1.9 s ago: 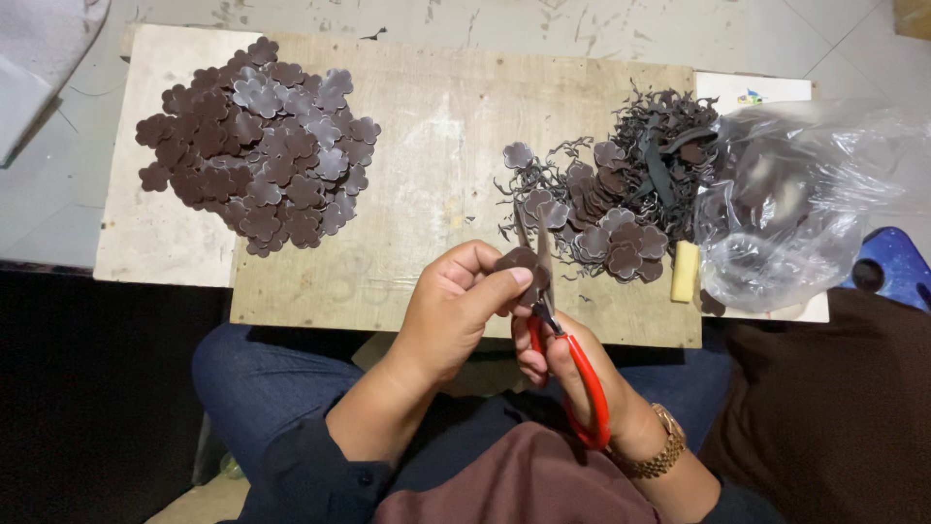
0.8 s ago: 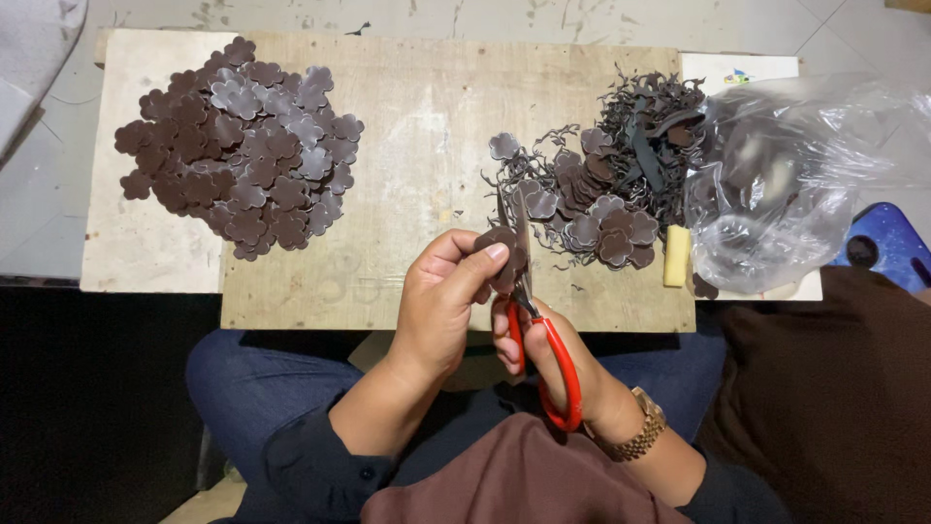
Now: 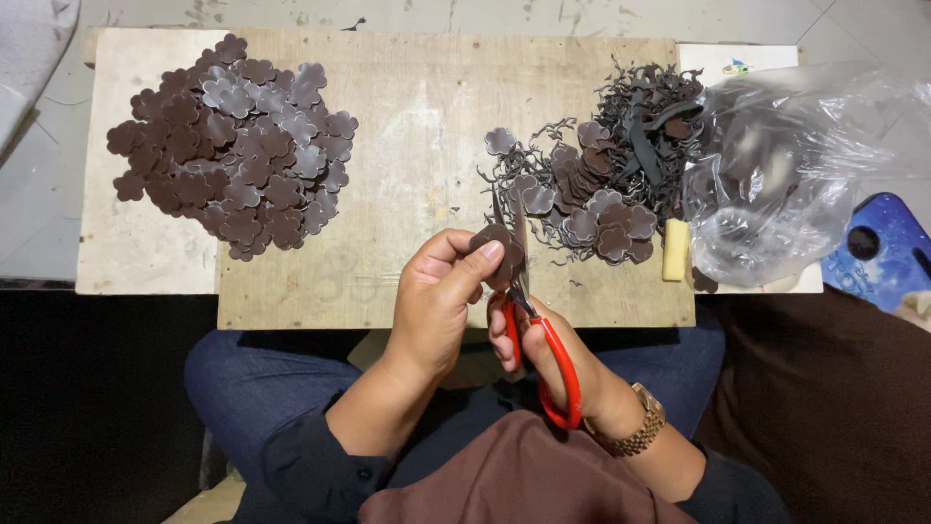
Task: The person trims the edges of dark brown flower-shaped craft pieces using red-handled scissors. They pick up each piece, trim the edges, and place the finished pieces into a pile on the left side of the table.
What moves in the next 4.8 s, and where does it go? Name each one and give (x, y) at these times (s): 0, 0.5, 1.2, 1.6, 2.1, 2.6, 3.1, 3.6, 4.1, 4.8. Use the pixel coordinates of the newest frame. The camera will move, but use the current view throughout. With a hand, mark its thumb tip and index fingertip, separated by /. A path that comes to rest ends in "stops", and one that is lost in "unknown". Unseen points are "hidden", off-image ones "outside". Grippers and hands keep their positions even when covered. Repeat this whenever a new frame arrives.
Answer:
dark brown flower-shaped piece: (496, 253) (494, 253) (487, 254) (477, 259) (474, 258) (479, 263) (481, 266) (482, 266) (471, 267) (466, 263)
left hand: (491, 250)/(494, 259) (489, 247)/(493, 254) (481, 249)/(489, 253) (476, 253)/(480, 256) (474, 253)/(476, 254) (480, 257)/(484, 260) (484, 258)/(488, 262) (485, 260)/(486, 261) (476, 262)/(478, 263) (470, 257)/(470, 258)
right hand: (534, 333)/(494, 332) (531, 325)/(503, 337) (530, 328)/(515, 345) (526, 334)/(511, 349) (538, 331)/(515, 354) (537, 344)/(495, 348) (538, 345)/(490, 348) (538, 340)/(488, 335) (529, 340)/(511, 356) (524, 345)/(509, 358)

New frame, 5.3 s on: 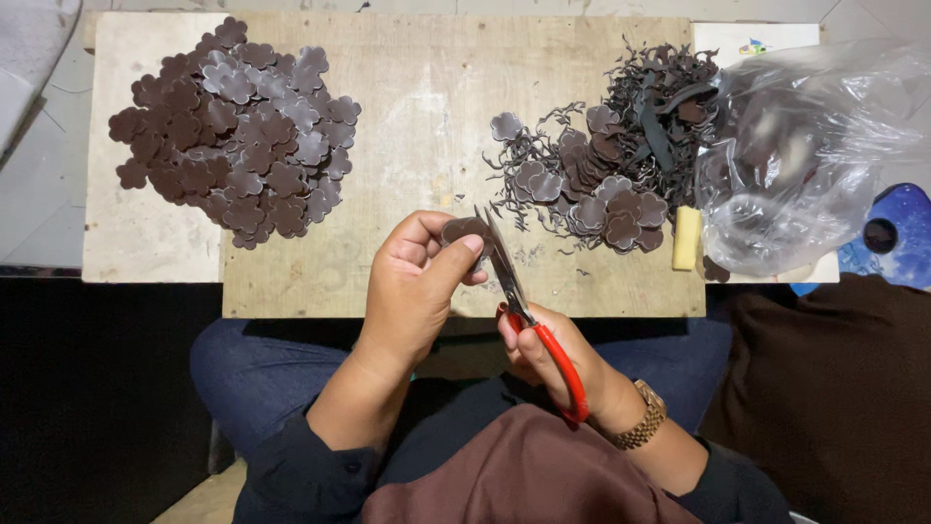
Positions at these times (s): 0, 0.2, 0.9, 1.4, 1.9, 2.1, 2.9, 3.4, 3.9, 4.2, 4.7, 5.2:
dark brown flower-shaped piece: (467, 242) (473, 234) (492, 239) (487, 237) (489, 235) (493, 237) (497, 242) (499, 245) (492, 250) (482, 254) (478, 263) (481, 263)
left hand: (472, 239)/(470, 233) (475, 238)/(472, 228) (494, 246)/(487, 237) (485, 241)/(475, 220) (489, 241)/(467, 211) (493, 245)/(468, 212) (497, 249)/(469, 224) (503, 257)/(474, 227) (493, 254)/(485, 245) (477, 258)/(477, 254) (480, 258)/(482, 257) (476, 259)/(480, 268)
right hand: (525, 335)/(514, 351) (530, 334)/(505, 348) (550, 330)/(516, 340) (547, 336)/(521, 350) (544, 332)/(521, 351) (546, 337)/(514, 349) (546, 341)/(516, 347) (546, 345)/(505, 335) (539, 348)/(490, 302) (530, 350)/(479, 302) (525, 346)/(473, 305) (546, 349)/(475, 319)

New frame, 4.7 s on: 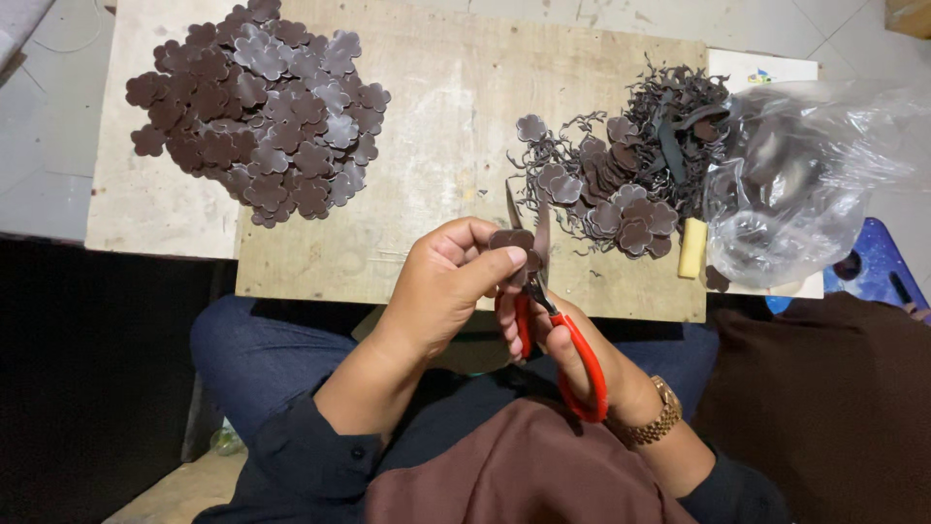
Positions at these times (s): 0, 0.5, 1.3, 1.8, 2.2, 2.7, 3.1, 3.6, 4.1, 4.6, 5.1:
dark brown flower-shaped piece: (514, 255) (516, 255) (516, 250) (506, 250) (500, 247) (489, 241) (486, 237) (491, 237) (493, 241) (492, 233) (491, 244)
left hand: (516, 250)/(516, 249) (512, 251)/(513, 260) (516, 248)/(512, 249) (507, 242)/(503, 245) (501, 240)/(502, 240) (489, 239)/(491, 234) (486, 234)/(483, 229) (497, 240)/(488, 231) (501, 245)/(492, 239) (495, 242)/(486, 219) (503, 253)/(490, 231)
right hand: (563, 335)/(499, 296) (585, 338)/(502, 309) (555, 318)/(518, 325) (553, 319)/(523, 332) (550, 320)/(523, 338) (544, 327)/(524, 344) (536, 326)/(525, 344) (544, 323)/(523, 338) (547, 320)/(524, 338) (543, 326)/(526, 341) (550, 329)/(524, 341)

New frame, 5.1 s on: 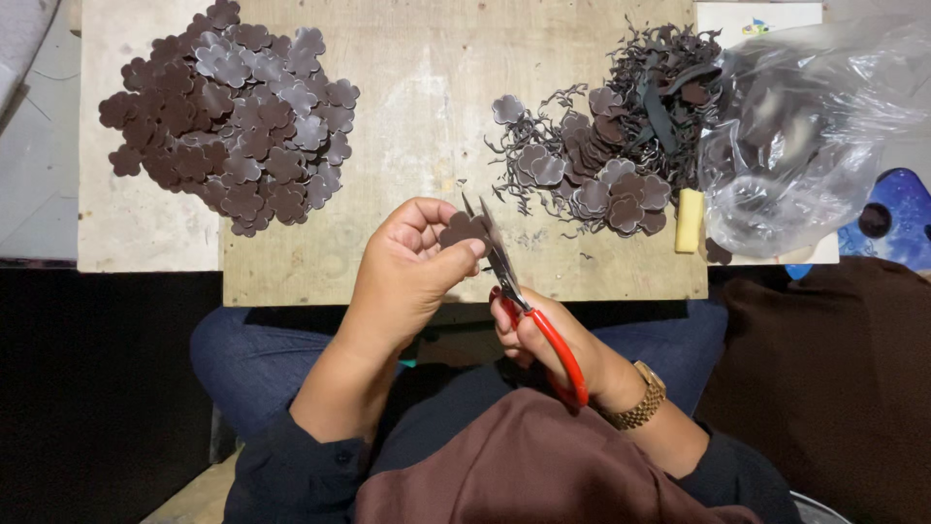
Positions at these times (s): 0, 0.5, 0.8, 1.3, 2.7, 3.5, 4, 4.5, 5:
dark brown flower-shaped piece: (464, 236) (466, 230) (468, 228) (476, 232) (488, 247) (501, 249) (495, 243) (485, 240) (473, 238)
left hand: (477, 245)/(463, 223) (474, 242)/(458, 220) (473, 238)/(456, 219) (474, 240)/(460, 222) (485, 251)/(478, 243) (499, 251)/(496, 252) (492, 246)/(487, 245) (479, 235)/(477, 237) (465, 230)/(465, 234)
right hand: (526, 321)/(507, 333) (525, 318)/(511, 331) (524, 319)/(511, 334) (529, 325)/(508, 334) (545, 333)/(498, 337) (536, 314)/(504, 320) (535, 308)/(510, 318) (533, 309)/(514, 326) (525, 314)/(516, 334)

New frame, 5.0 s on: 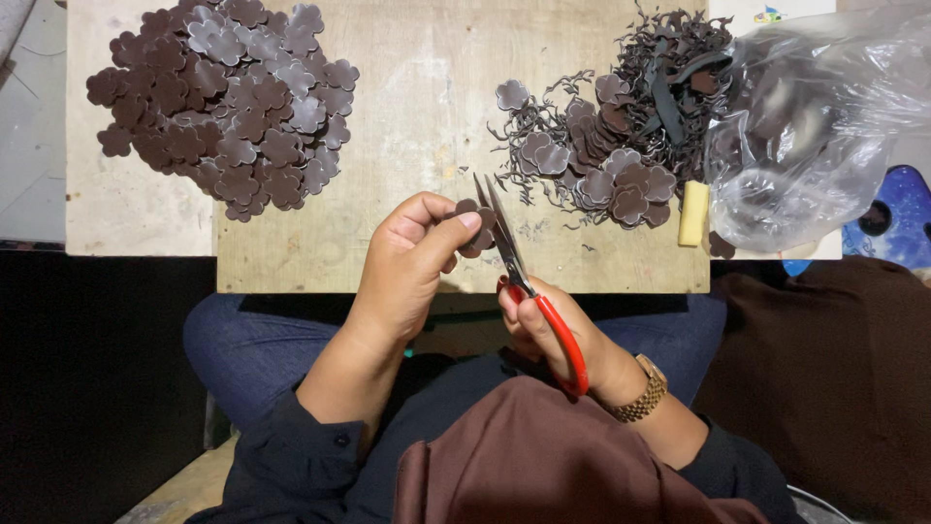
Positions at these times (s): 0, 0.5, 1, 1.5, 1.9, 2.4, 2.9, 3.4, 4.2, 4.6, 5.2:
red-handled scissors: (522, 284) (556, 259) (643, 210) (643, 209) (647, 209) (620, 209) (618, 203) (611, 211) (700, 238) (706, 230) (707, 218)
dark brown flower-shaped piece: (474, 227) (459, 202) (473, 229) hidden hidden hidden hidden hidden hidden hidden hidden
left hand: (467, 219)/(467, 223) (454, 219)/(459, 184) (469, 231)/(466, 222) (347, 158)/(284, 120) (383, 206)/(305, 155) (527, 254)/(482, 149) (570, 187)/(538, 96) (432, 244)/(386, 185) (364, 248)/(363, 232) (419, 232)/(379, 169) (559, 169)/(553, 144)
right hand: (526, 306)/(516, 326) (559, 271)/(529, 285) (621, 212)/(605, 229) (610, 209)/(601, 234) (604, 212)/(598, 242) (583, 208)/(579, 232) (576, 205)/(569, 223) (566, 222)/(563, 242) (657, 224)/(641, 244) (665, 215)/(648, 241) (667, 203)/(651, 231)

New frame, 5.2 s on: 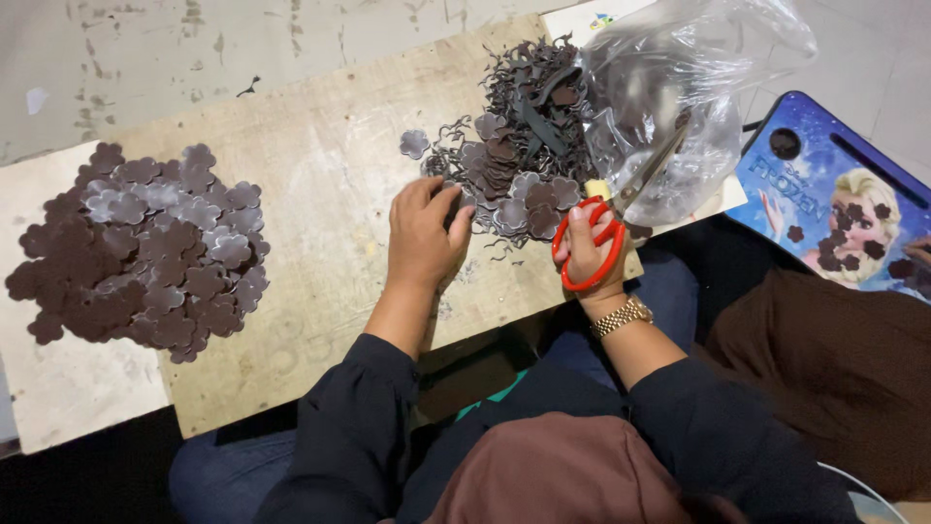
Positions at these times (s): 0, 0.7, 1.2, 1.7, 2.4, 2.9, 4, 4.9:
greyish-brown flower-shaped piece: (413, 143) (413, 143) (413, 143) (413, 143) (413, 143) (413, 143) hidden (456, 200)
small stack of brown flower pieces: (457, 198) (459, 197) (470, 195) (479, 194) (493, 160) stops
left hand: (470, 210)/(457, 190) (467, 204)/(457, 192) (492, 204)/(480, 186) (493, 211)/(478, 175) (502, 171)/(497, 147) (504, 179)/(486, 152) (458, 149)/(448, 134) (452, 239)/(459, 222)

